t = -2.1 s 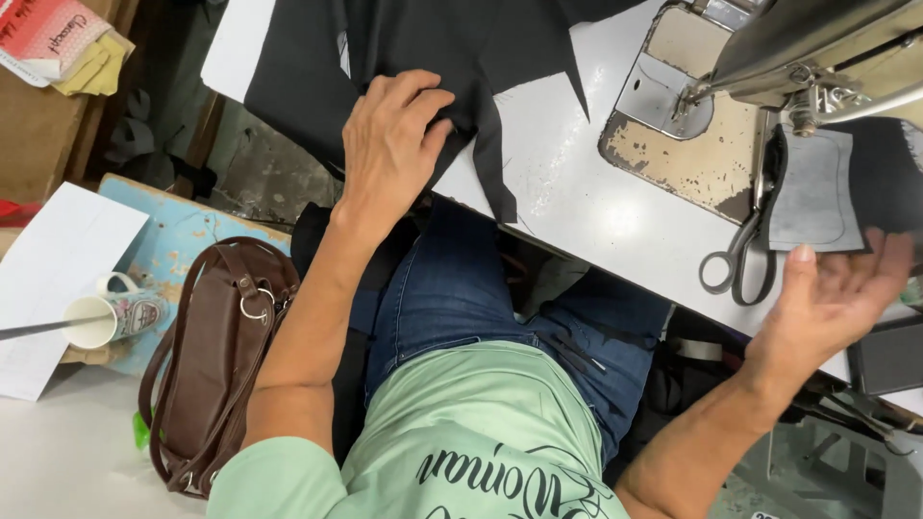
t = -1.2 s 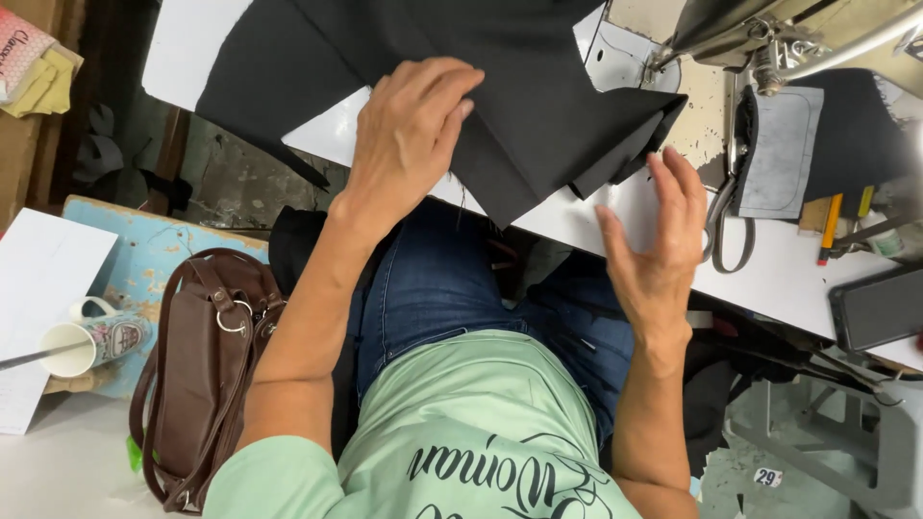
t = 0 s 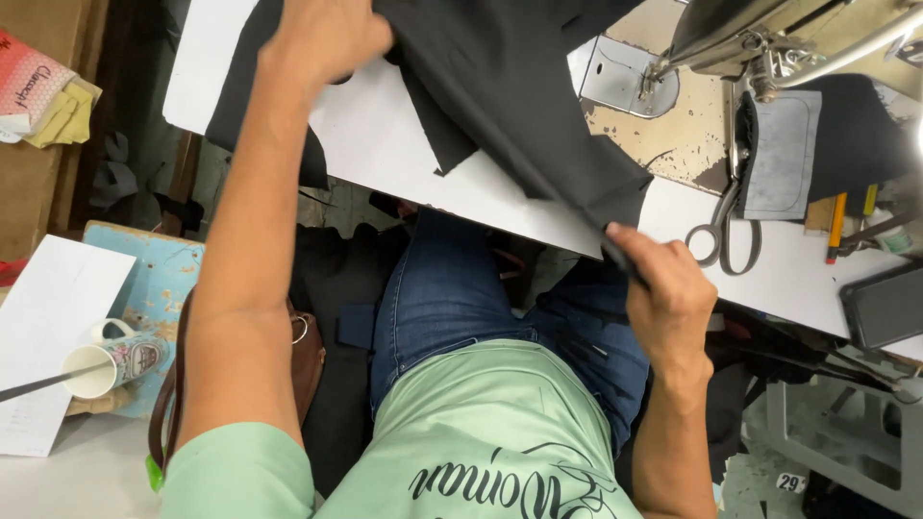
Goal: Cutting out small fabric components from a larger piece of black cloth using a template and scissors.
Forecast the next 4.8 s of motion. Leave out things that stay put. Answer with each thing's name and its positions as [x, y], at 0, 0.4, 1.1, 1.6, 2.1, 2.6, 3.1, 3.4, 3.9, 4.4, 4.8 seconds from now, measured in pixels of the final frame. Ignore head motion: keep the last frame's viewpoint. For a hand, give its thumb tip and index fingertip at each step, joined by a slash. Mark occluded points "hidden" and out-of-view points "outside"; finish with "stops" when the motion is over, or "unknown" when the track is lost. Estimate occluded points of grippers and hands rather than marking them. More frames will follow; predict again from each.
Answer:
large black cloth: [469, 65] [464, 76] [440, 90] [432, 89] [408, 85] [429, 59] stops
small grey-faced black fabric piece: [854, 137] [854, 137] [854, 137] [854, 137] [854, 137] hidden hidden hidden [642, 229] [645, 265] [616, 316]
small grey-faced black fabric piece: [779, 154] [779, 154] [779, 154] [779, 154] [779, 154] [779, 154] [786, 152] [819, 187] stops
right hand: [640, 240]/[619, 228] [697, 251]/[662, 229] [601, 199]/[622, 200] [762, 196]/[797, 185] [608, 266]/[639, 219] [843, 242]/[838, 242] [833, 183]/[812, 197] [846, 231]/[846, 233] [658, 300]/[681, 276] [671, 296]/[719, 261] [693, 295]/[720, 265]

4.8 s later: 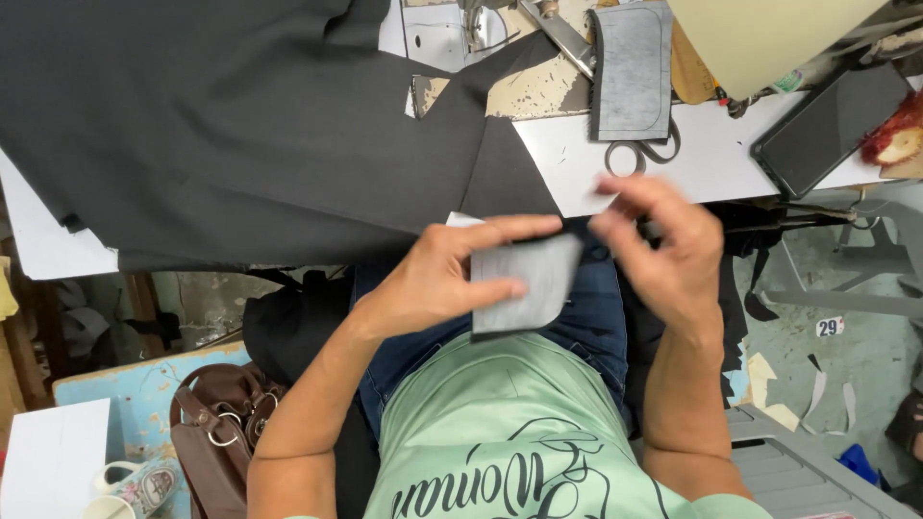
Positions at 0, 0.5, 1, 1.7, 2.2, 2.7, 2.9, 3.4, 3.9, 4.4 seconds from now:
large metal scissors: [606, 98] [614, 104] [684, 128] [592, 265] [592, 258] [596, 258] [595, 257] [596, 258] [607, 261] [606, 262]
small grey-faced black fabric piece: [519, 277] [487, 200] [524, 208] [505, 160] [552, 145] [551, 151] [549, 152] [547, 155] [560, 183] [553, 190]
left hand: [518, 278]/[542, 218] [470, 235]/[464, 203] [509, 251]/[528, 209] [540, 195]/[536, 159] [604, 179]/[582, 127] [604, 193]/[579, 142] [597, 198]/[574, 150] [601, 194]/[584, 149] [611, 227]/[588, 172] [605, 242]/[581, 189]
right hand: [592, 221]/[600, 182] [648, 156]/[651, 120] [675, 198]/[724, 196] [602, 323]/[576, 336] [568, 326]/[563, 324] [565, 319]/[573, 329] [557, 314]/[571, 335] [562, 312]/[579, 342] [577, 320]/[579, 328] [572, 326]/[576, 323]

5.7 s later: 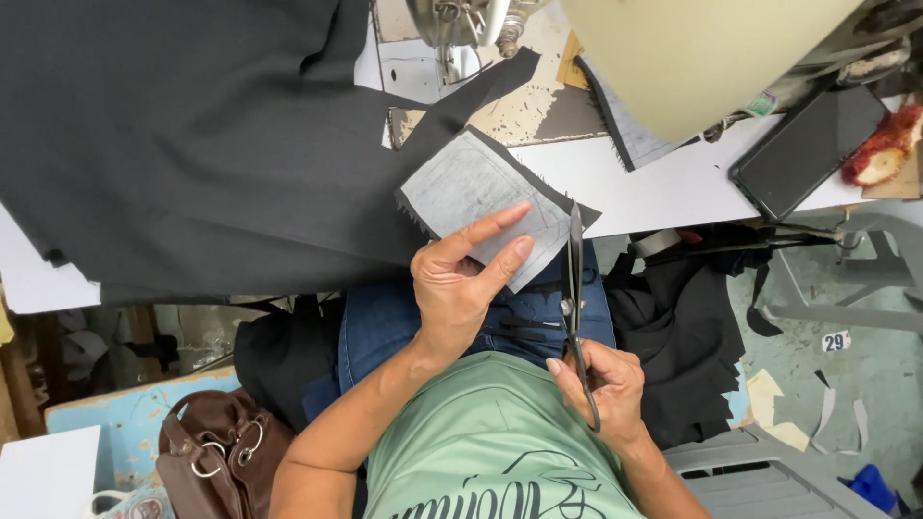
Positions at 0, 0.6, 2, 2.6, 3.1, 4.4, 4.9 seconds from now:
small grey-faced black fabric piece: [487, 206] [466, 199] [492, 230] [508, 247] [510, 256] [517, 270] [508, 262]
left hand: [525, 245]/[517, 212] [498, 243]/[480, 186] [526, 278]/[512, 212] [538, 294]/[528, 225] [533, 300]/[528, 233] [539, 314]/[536, 245] [520, 298]/[528, 251]
right hand: [550, 361]/[578, 390] [547, 378]/[585, 404] [547, 380]/[577, 399] [544, 364]/[577, 390] [553, 374]/[574, 385] [552, 366]/[568, 376] [549, 362]/[576, 384]

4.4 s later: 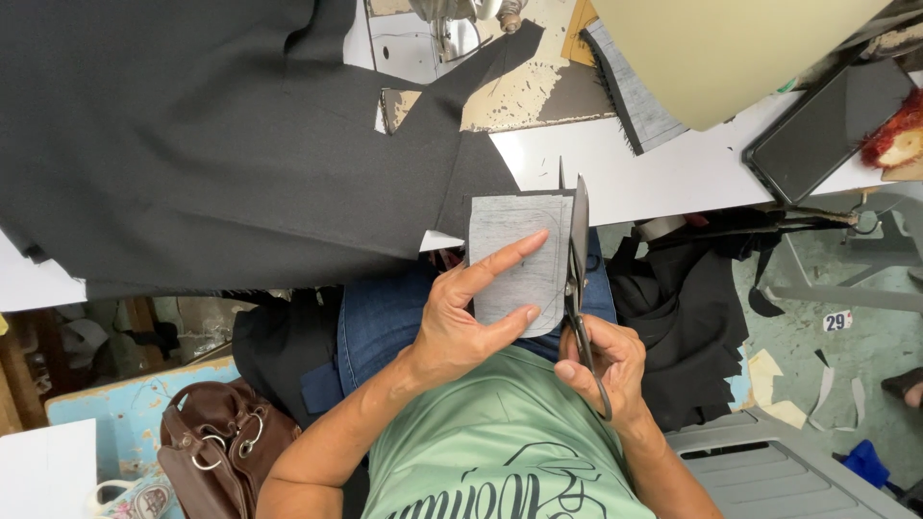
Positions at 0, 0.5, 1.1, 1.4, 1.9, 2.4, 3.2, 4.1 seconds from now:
large metal scissors: [574, 291] [570, 295] [566, 308] [564, 317] [564, 327] [567, 335] [565, 323] [551, 333]
small grey-faced black fabric piece: [519, 264] [510, 255] [489, 255] [475, 257] [452, 267] [450, 282] [466, 297] [450, 325]
left hand: [542, 309]/[539, 238] [522, 292]/[531, 244] [479, 283]/[515, 255] [455, 287]/[507, 259] [419, 293]/[484, 264] [420, 306]/[493, 279] [435, 322]/[512, 297] [423, 341]/[501, 328]
right hand: [556, 360]/[571, 370] [552, 355]/[580, 377] [555, 367]/[594, 387] [559, 376]/[598, 396] [564, 386]/[609, 401] [567, 397]/[613, 407] [566, 394]/[592, 396] [553, 398]/[601, 402]

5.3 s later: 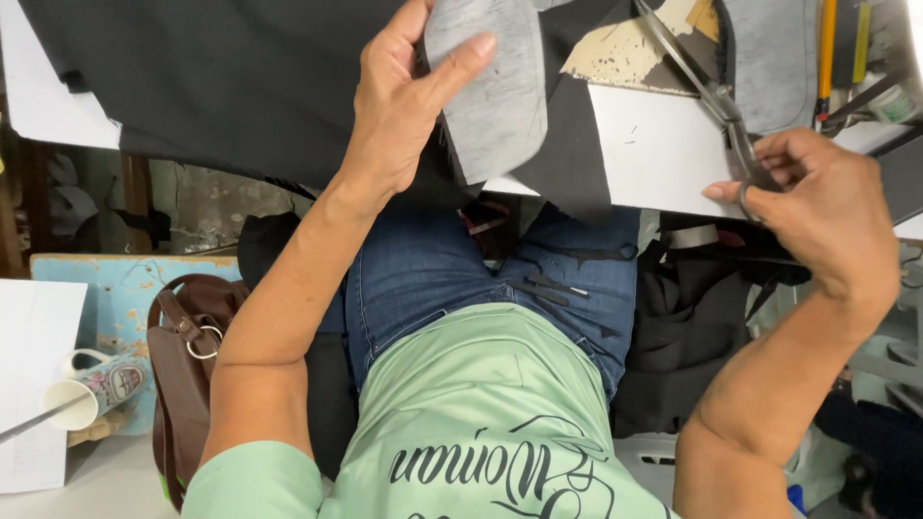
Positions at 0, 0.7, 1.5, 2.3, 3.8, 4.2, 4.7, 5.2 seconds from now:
large black cloth: [274, 65] [274, 65] [274, 65] [274, 65] [274, 65] [274, 65] [296, 24] [336, 31]
small grey-faced black fabric piece: [487, 79] [555, 93] [515, 114] [514, 116] [526, 100] [530, 94] [589, 72] [481, 132]
left hand: [493, 46]/outside [518, 74]/[505, 29] [469, 80]/[441, 90] [472, 79]/[447, 88] [471, 69]/[475, 57] [477, 60]/[476, 48] [474, 49]/[519, 6] outside
right hand: [713, 189]/[753, 169] [593, 129]/[652, 56] [566, 124]/[587, 88] [571, 121]/[564, 114] [574, 114]/[572, 116] [578, 104]/[578, 106] [651, 99]/[659, 95] [556, 114]/[560, 112]

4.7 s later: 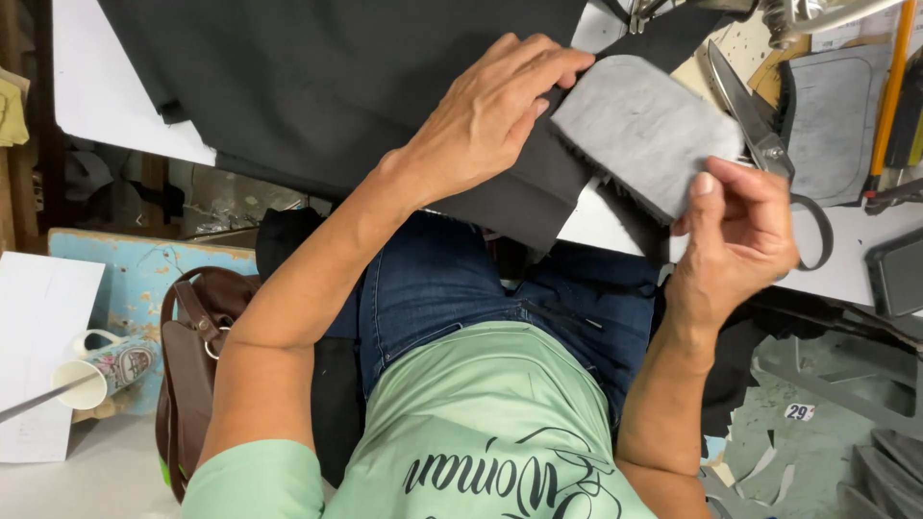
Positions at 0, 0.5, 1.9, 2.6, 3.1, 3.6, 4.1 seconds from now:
large black cloth: [368, 79] [397, 79] [423, 64] stops
small grey-faced black fabric piece: [645, 134] [531, 188] [550, 185] [549, 183] [545, 183] [544, 179] [540, 175]
left hand: [530, 97]/[585, 65] [586, 47]/[622, 8] [541, 161]/[552, 138] [540, 160]/[549, 138] [512, 150]/[520, 125] [487, 159]/[491, 103] [576, 216]/[593, 175]
right hand: [706, 173]/[713, 168] [611, 181]/[616, 182] [644, 188]/[638, 188] [643, 191]/[633, 188] [651, 192]/[600, 199] [641, 195]/[595, 197] [641, 193]/[599, 196]

